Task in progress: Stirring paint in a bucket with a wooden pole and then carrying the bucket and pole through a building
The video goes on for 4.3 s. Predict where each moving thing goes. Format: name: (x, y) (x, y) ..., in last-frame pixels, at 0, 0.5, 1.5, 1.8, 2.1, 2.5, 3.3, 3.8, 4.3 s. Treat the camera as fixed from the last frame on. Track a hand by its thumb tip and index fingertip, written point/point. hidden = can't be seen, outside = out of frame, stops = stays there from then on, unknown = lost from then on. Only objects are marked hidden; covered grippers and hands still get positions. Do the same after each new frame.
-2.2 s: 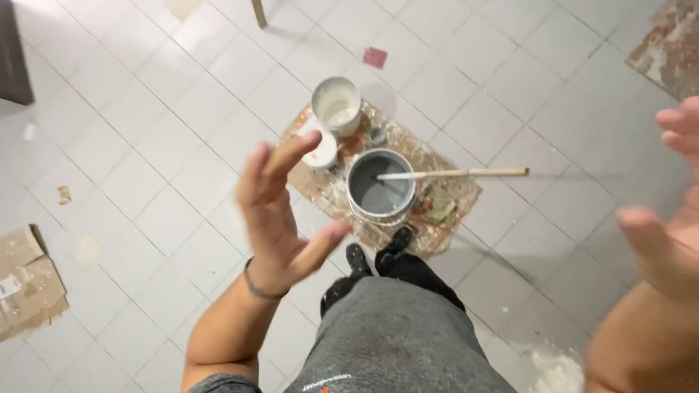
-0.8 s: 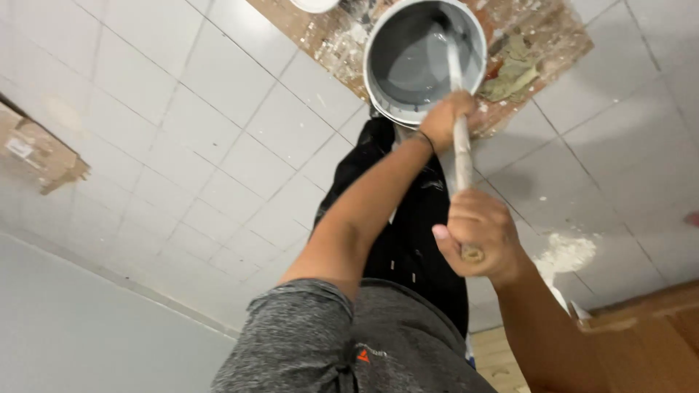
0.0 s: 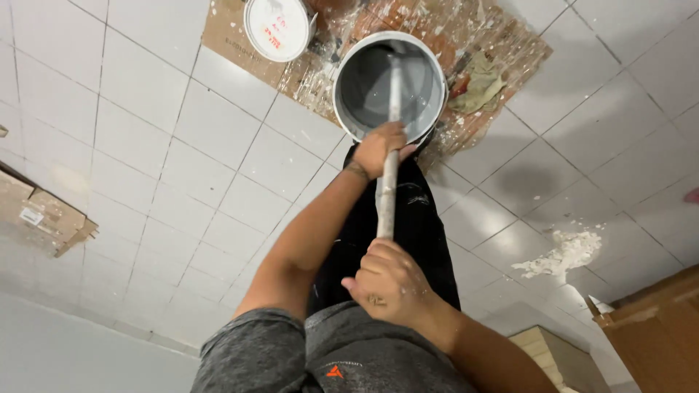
long wooden pole: (390, 166) (403, 183) (377, 158) (389, 179) (412, 158) (416, 147) (409, 166) (419, 170) (411, 188)
left hand: (417, 148)/(402, 150) (426, 175)/(407, 175) (395, 144)/(374, 145) (408, 178)/(388, 178) (426, 150)/(410, 154) (434, 135)/(417, 143) (422, 148)/(408, 156) (442, 165)/(421, 167) (434, 188)/(410, 185)
right hand: (342, 277)/(371, 287) (345, 281)/(378, 290) (358, 264)/(379, 266) (357, 264)/(381, 275) (360, 241)/(389, 256) (360, 241)/(393, 258) (369, 322)/(397, 325) (363, 284)/(393, 294) (389, 298)/(412, 311)

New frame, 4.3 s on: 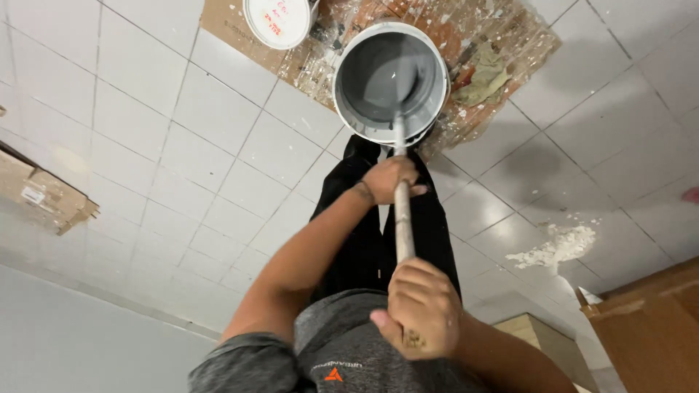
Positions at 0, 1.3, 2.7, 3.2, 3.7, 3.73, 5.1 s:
long wooden pole: (402, 199) (387, 174) (368, 163) (390, 147) (387, 146) (398, 137) (381, 178)
left hand: (427, 192)/(404, 188) (412, 166)/(394, 165) (388, 144)/(368, 146) (411, 126)/(397, 133) (404, 118)/(390, 124) (415, 122)/(401, 130) (401, 160)/(384, 164)
right hand: (374, 313)/(396, 321) (342, 265)/(367, 272) (349, 295)/(379, 299) (348, 257)/(376, 262) (375, 258)/(396, 257) (379, 255)/(399, 259) (368, 289)/(395, 292)

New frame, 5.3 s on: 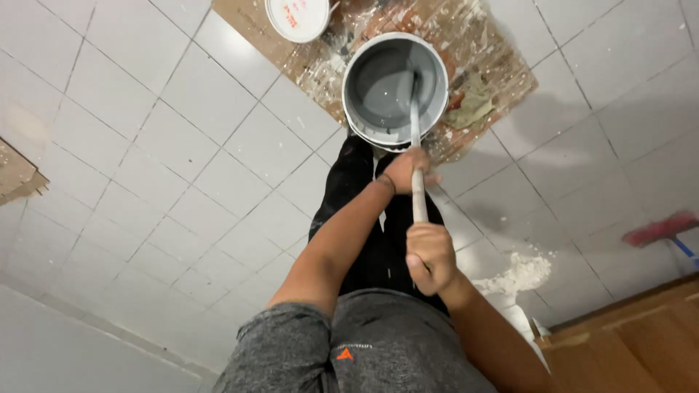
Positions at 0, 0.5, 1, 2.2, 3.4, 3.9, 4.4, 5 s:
long wooden pole: (417, 175) (422, 180) (416, 172) (466, 313) (466, 313) (466, 313) (466, 313) (417, 169)
left hand: (438, 181)/(416, 178) (444, 172)/(431, 174) (433, 166)/(419, 169) unknown
right hand: (405, 255)/(420, 275) (416, 240)/(446, 262) (410, 229)/(422, 251) unknown

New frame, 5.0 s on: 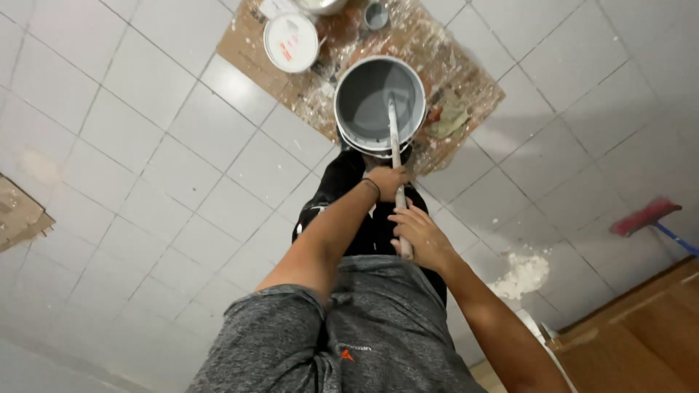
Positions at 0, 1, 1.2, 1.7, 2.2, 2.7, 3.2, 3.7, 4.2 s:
long wooden pole: (398, 175) (370, 149) (399, 156) (381, 163) (374, 162) (365, 155) (364, 148) (376, 148) (390, 151)
left hand: (406, 197)/(404, 183) (377, 146)/(365, 141) (418, 159)/(405, 154) (393, 172)/(383, 162) (386, 164)/(374, 161) (372, 158)/(367, 154) (371, 150)/(364, 145) (378, 142)/(370, 137) (398, 143)/(383, 146)
right hand: (388, 239)/(394, 233) (366, 184)/(380, 205) (376, 176)/(390, 204) (358, 180)/(378, 205) (364, 173)/(382, 199) (358, 165)/(373, 186) (363, 158)/(379, 178) (383, 175)/(396, 190) (412, 168)/(420, 190)

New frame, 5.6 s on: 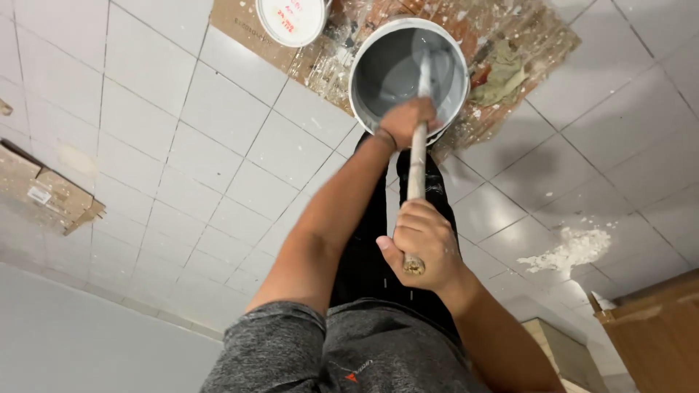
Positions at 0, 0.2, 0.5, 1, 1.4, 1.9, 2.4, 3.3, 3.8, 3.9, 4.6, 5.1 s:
long wooden pole: (418, 147) (377, 149) (423, 177) (436, 165) (433, 165) (428, 168) (427, 170) (415, 181) (415, 178) (397, 171) (423, 165) (421, 169)
left hand: (441, 125)/(429, 127) (402, 126)/(387, 127) (440, 159)/(418, 159) (455, 153)/(440, 153) (458, 136)/(436, 142) (452, 148)/(433, 158) (444, 152)/(429, 156) (435, 178)/(413, 172) (427, 174)/(411, 165) (398, 154)/(389, 152) (446, 156)/(430, 147) (442, 162)/(424, 157)
right hand: (378, 238)/(405, 254) (348, 257)/(376, 265) (408, 259)/(437, 271) (403, 264)/(426, 283) (407, 289)/(421, 305) (386, 280)/(411, 294) (388, 269)/(420, 283) (376, 281)/(405, 289) (390, 274)/(424, 283) (393, 273)/(424, 281) (372, 261)/(400, 275) (376, 267)/(404, 279)

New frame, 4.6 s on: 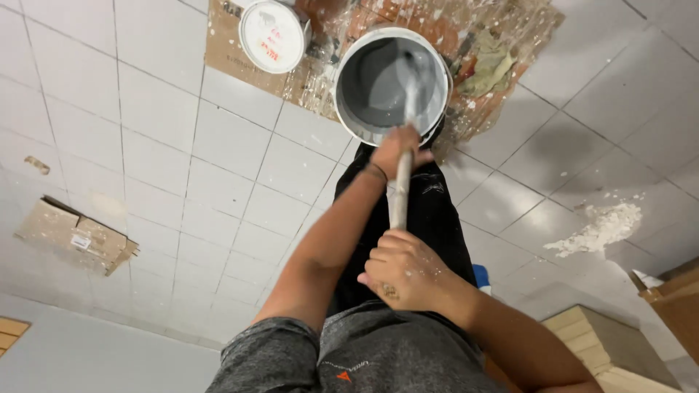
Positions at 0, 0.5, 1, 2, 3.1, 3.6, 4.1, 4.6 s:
long wooden pole: (404, 170) (403, 174) (412, 169) (407, 180) (416, 199) (413, 203) (403, 208) (397, 209)
left hand: (433, 156)/(417, 150) (430, 163)/(412, 161) (434, 147)/(421, 149) (426, 161)/(412, 161) (434, 170)/(413, 178) (433, 174)/(412, 179) (423, 178)/(401, 182) (411, 166)/(391, 172)
right hand: (356, 271)/(387, 280) (361, 276)/(391, 284) (381, 261)/(414, 272) (385, 270)/(417, 279) (414, 308)/(435, 314) (401, 322)/(427, 320) (390, 331)/(421, 326) (399, 336)/(420, 333)

